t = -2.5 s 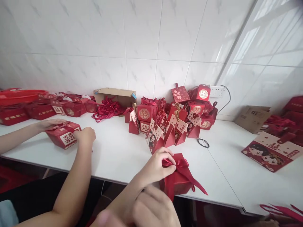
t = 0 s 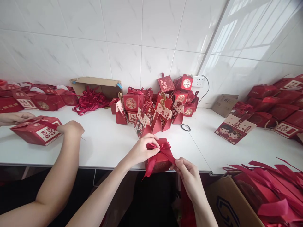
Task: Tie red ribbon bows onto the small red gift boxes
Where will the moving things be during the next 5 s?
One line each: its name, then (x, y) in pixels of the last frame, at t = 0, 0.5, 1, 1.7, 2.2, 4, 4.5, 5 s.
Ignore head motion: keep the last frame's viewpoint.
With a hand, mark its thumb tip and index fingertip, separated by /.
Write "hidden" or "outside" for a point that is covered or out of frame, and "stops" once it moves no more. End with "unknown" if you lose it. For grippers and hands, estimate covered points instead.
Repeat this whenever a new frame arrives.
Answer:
left hand: (159, 149)/(159, 150) (158, 149)/(159, 149) (158, 149)/(159, 149) (153, 144)/(154, 138) (150, 143)/(146, 150) (151, 150)/(147, 157) (151, 150)/(147, 157) (151, 148)/(147, 156)
right hand: (177, 157)/(177, 171) (148, 181)/(146, 201) (148, 165)/(151, 182) (181, 151)/(179, 165) (166, 140)/(172, 150) unknown

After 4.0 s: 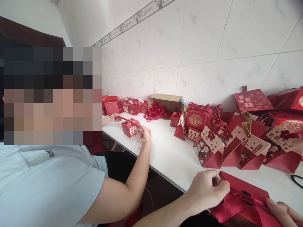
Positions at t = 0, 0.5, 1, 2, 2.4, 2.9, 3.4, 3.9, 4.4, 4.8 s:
red gift box with ribbon bow: (244, 203) (244, 200) (247, 211) (247, 204) (242, 202) (242, 202) (243, 204) (240, 204) (242, 205) (250, 207)
left hand: (226, 184)/(218, 189) (226, 184)/(218, 189) (226, 181)/(219, 188) (229, 171)/(224, 174) (248, 188)/(248, 192) (245, 190)/(244, 192) (245, 191)/(244, 194) (247, 190)/(243, 193) (248, 194)/(243, 193) (252, 196)/(251, 198)

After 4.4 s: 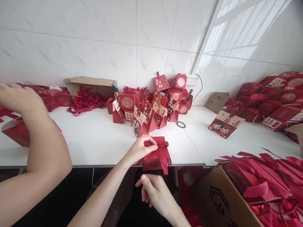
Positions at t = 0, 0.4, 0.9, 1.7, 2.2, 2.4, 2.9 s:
red gift box with ribbon bow: (156, 154) (158, 153) (159, 156) (159, 155) (186, 162) (224, 175) outside
left hand: (158, 146)/(156, 146) (159, 146)/(159, 147) (148, 140)/(144, 148) (152, 144)/(148, 147) (163, 155)/(163, 157) (171, 157)/(169, 148) (158, 159)/(171, 149)
right hand: (141, 174)/(136, 189) (138, 166)/(132, 183) (171, 138)/(175, 151) (168, 161)/(170, 136) (184, 174)/(206, 157) (248, 191)/(230, 169) unknown

